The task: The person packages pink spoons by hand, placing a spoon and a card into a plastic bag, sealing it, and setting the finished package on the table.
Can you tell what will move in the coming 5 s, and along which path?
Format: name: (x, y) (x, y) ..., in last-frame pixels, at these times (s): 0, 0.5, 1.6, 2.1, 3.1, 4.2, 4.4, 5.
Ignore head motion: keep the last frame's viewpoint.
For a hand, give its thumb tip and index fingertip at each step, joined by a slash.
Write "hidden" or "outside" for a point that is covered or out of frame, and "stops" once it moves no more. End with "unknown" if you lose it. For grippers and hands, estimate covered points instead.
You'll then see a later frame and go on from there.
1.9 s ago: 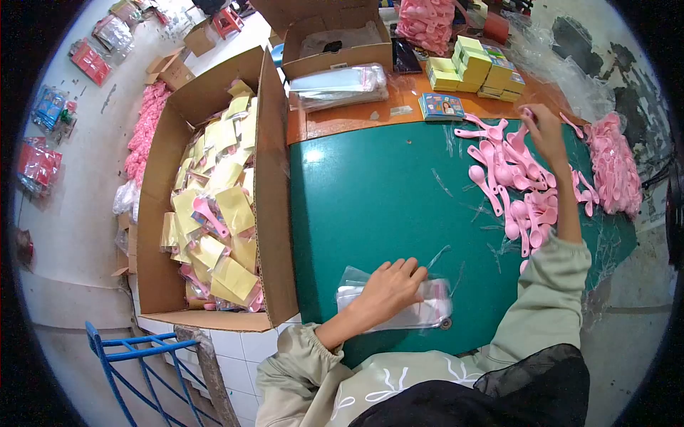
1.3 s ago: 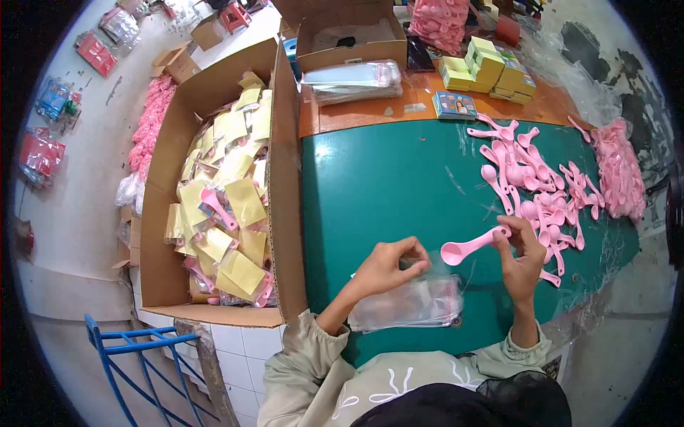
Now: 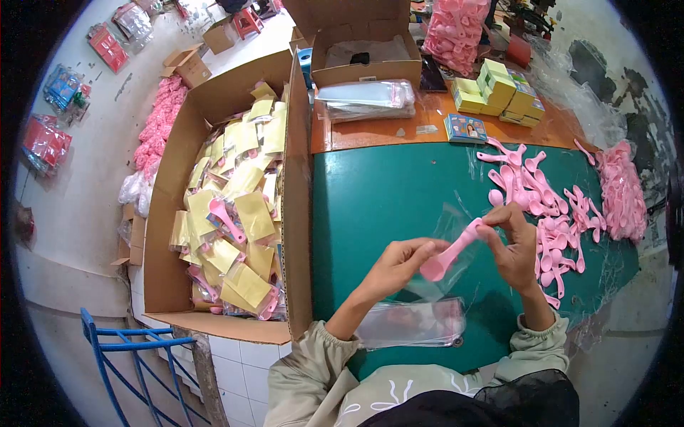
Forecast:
pink plastic spoon: (452, 251) (404, 258) (422, 282) (423, 285) (427, 292) (419, 256) (422, 246) (422, 238)
clear plastic bag: (444, 254) (420, 239) (437, 281) (436, 281) (435, 286) (408, 243) (419, 231) (422, 226)
picture card with yellow back: (466, 126) (466, 126) (465, 259) (445, 271) (443, 281) (405, 228) (417, 218) (421, 209)
left hand: (434, 243)/(448, 245) (402, 222)/(421, 226) (431, 267)/(435, 272) (430, 268)/(438, 256) (440, 277)/(430, 231) (398, 257)/(404, 237) (412, 269)/(406, 243) (414, 266)/(404, 240)
right hand: (476, 235)/(480, 226) (475, 125)/(487, 130) (481, 253)/(487, 243) (470, 264)/(464, 261) (442, 286)/(437, 275) (425, 239)/(425, 214) (429, 229)/(433, 204) (435, 221)/(439, 201)

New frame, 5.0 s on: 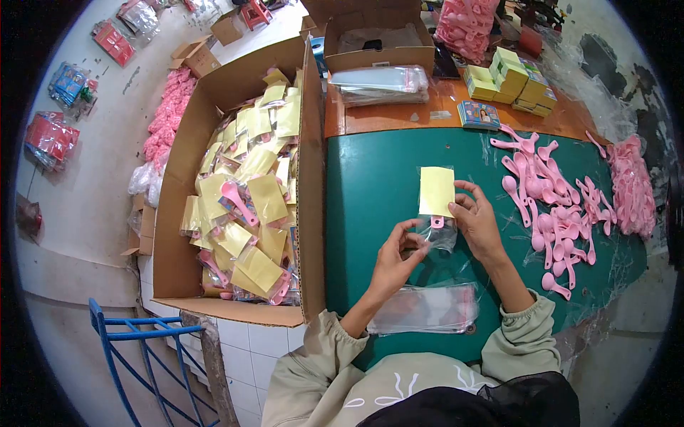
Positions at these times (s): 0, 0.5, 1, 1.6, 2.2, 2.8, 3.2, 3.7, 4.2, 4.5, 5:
pink plastic spoon: (437, 221) (438, 219) (433, 216) (432, 235) (430, 254) (428, 236) (430, 233) (430, 229) (427, 231) (426, 230) (421, 218)
clear plastic bag: (437, 208) (437, 208) (432, 207) (432, 211) (429, 234) (429, 227) (425, 225) (424, 225) (417, 209) (416, 207) (413, 198)
picture card with yellow back: (436, 191) (437, 190) (434, 188) (432, 195) (429, 222) (425, 209) (421, 206) (419, 205) (416, 205) (416, 203) (412, 194)
left hand: (429, 249)/(419, 223) (434, 256)/(423, 221) (419, 251)/(417, 227) (414, 260)/(416, 218) (413, 236)/(400, 209) (411, 231)/(397, 204) (413, 230)/(407, 209) (410, 250)/(410, 234) (409, 240)/(402, 239) (406, 234)/(399, 226) (399, 225)/(389, 203)
right hand: (450, 204)/(454, 184) (451, 202)/(454, 181) (443, 233)/(439, 219) (429, 258)/(432, 248) (437, 289)/(442, 277) (474, 298)/(481, 285) (555, 202)/(557, 178) (443, 236)/(445, 229) (436, 223)/(437, 225) (438, 221)/(439, 220) (438, 215)/(435, 197)

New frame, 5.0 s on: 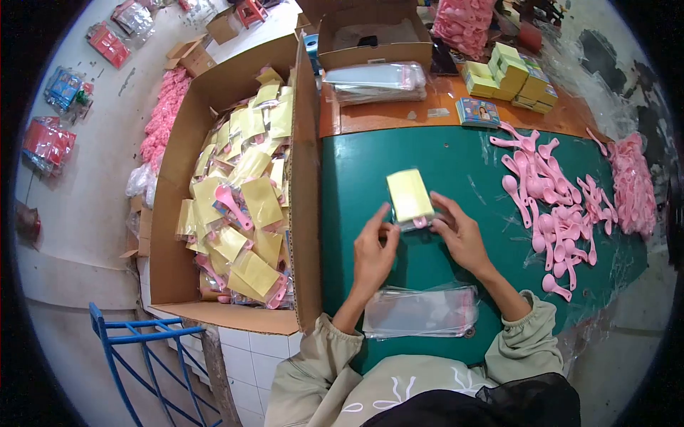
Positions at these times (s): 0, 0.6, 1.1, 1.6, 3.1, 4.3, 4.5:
picture card with yellow back: (409, 195) (402, 184) stops
pink plastic spoon: hidden hidden (598, 201) (528, 221) (422, 262) (422, 265) (425, 272)
clear plastic bag: (421, 310) (427, 309) (432, 305) (437, 281) (430, 257) (432, 265) (439, 271)
picture card with yellow back: (478, 110) (478, 110) (478, 110) (478, 110) (478, 110) (475, 245) (474, 260)
left hand: (396, 228)/(385, 206) (444, 293)/(445, 281) (444, 287)/(441, 281) (445, 276)/(442, 258) (417, 233)/(433, 236) (431, 249)/(438, 255) (437, 258)/(440, 262)
right hand: (436, 218)/(433, 199) (531, 212)/(538, 207) (598, 191)/(602, 200) (554, 197)/(557, 190) (469, 117)/(465, 125) (504, 239)/(506, 229) (498, 254)/(501, 245)

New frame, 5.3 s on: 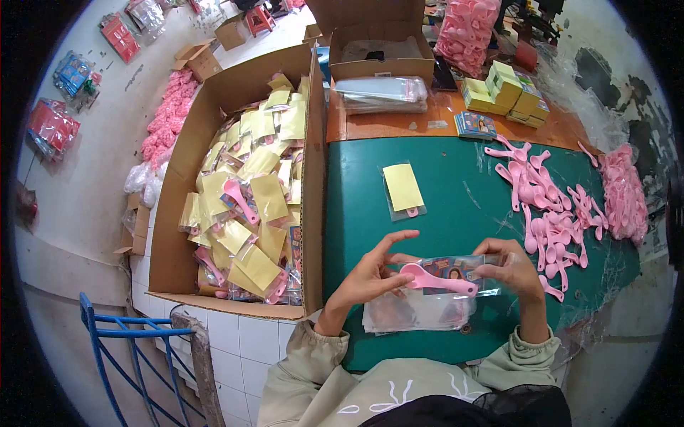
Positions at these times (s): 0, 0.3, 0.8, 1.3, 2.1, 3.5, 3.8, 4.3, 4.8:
pink plastic spoon: (438, 282) (442, 282) (426, 274) (426, 279) (426, 286) (429, 291) (427, 293) (436, 242) (369, 193)
clear plastic bag: (449, 276) (452, 276) (415, 255) (413, 264) (413, 272) (412, 264) (412, 266) (418, 214) (368, 171)
picture card with yellow back: (454, 269) (452, 269) (414, 244) (411, 254) (411, 259) (413, 261) (412, 263) (416, 209) (369, 168)
left hand: (413, 280)/(411, 233) (415, 281)/(414, 234) (395, 277)/(378, 245) (384, 304)/(379, 275) (402, 293)/(398, 264) (411, 298)/(407, 288) (405, 289)/(396, 277) (419, 249)/(408, 212) (445, 295)/(448, 278)
right hand: (470, 271)/(482, 268) (467, 273)/(479, 269) (427, 287)/(424, 269) (404, 318)/(406, 307) (457, 323)/(461, 312) (436, 281)/(437, 278) (435, 278)/(439, 270) (464, 235)/(464, 211) (527, 196)/(532, 196)

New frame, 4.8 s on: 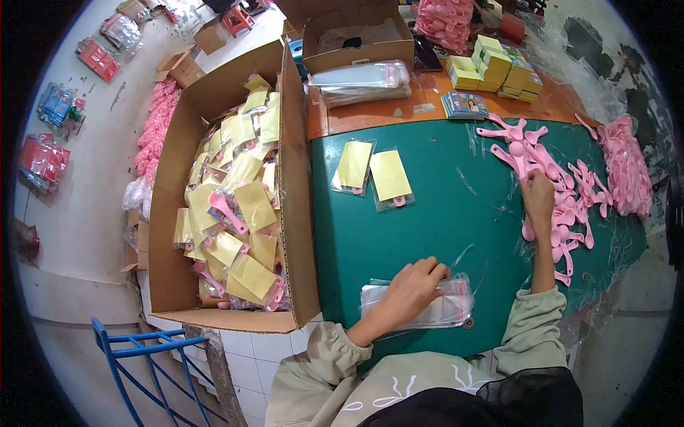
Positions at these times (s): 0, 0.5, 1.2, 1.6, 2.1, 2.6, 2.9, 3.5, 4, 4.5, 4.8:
pink plastic spoon: (523, 165) (582, 176) (468, 224) (449, 249) (409, 261) (403, 258) (402, 262) (436, 279) (420, 291) hidden hidden
clear plastic bag: (421, 301) (422, 297) (429, 272) (438, 258) (426, 246) (419, 237) (419, 241) (447, 271) (434, 282) (409, 259) (409, 260)
picture card with yellow back: (465, 104) (465, 104) (465, 104) (465, 104) (465, 104) (471, 103) (457, 151) (454, 263) (432, 275) (408, 246) (407, 247)
left hand: (443, 291)/(445, 274) (441, 275)/(437, 269) (432, 258)/(431, 241) (434, 254)/(441, 240) (406, 216)/(428, 212) (400, 221)/(421, 217) (407, 221)/(425, 216) (445, 263)/(445, 221) (401, 286)/(394, 237) (388, 280)/(382, 252) (388, 301)/(384, 273)
right hand: (526, 177)/(531, 177) (579, 175)/(578, 169) (489, 201)/(497, 189) (464, 220)/(474, 215) (461, 207)/(438, 196) (481, 100)/(490, 96) (477, 135)/(473, 129) (461, 271)/(460, 253) (454, 282)/(466, 278) (433, 305)/(428, 276) (423, 316)/(420, 299)

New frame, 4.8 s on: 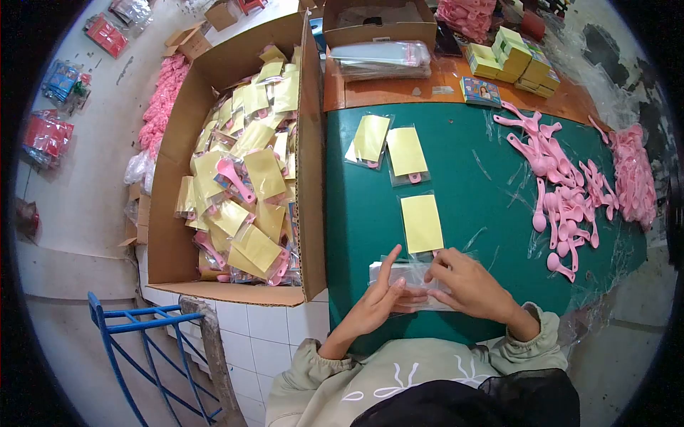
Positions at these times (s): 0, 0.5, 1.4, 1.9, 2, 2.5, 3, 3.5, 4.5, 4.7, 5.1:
pink plastic spoon: hidden hidden (424, 253) (430, 265) (428, 269) (427, 268) (433, 271) (429, 276) (427, 188) (432, 162) (432, 162)
clear plastic bag: (423, 237) (422, 243) (407, 238) (412, 247) (411, 254) (410, 252) (418, 263) (409, 249) (409, 159) (416, 140) (416, 140)
picture card with yellow back: (422, 223) (421, 231) (404, 226) (409, 238) (409, 239) (408, 237) (412, 243) (408, 245) (408, 154) (415, 136) (415, 136)
left hand: (401, 278)/(397, 249) (406, 278)/(407, 248) (396, 281)/(402, 253) (413, 284)/(414, 249) (407, 276)/(411, 248) (408, 281)/(423, 270) (405, 295)/(410, 282) (406, 286)/(400, 280) (414, 220)/(403, 177) (386, 253)/(380, 229) (354, 289)/(345, 278)
right hand: (435, 296)/(433, 278) (423, 301)/(424, 291) (421, 300)/(422, 288) (422, 312)/(423, 303) (449, 320)/(451, 307) (581, 207)/(581, 194) (438, 284)/(441, 276) (433, 270)/(441, 262) (518, 214)/(513, 192) (580, 141)/(578, 137) (591, 137)/(592, 137)

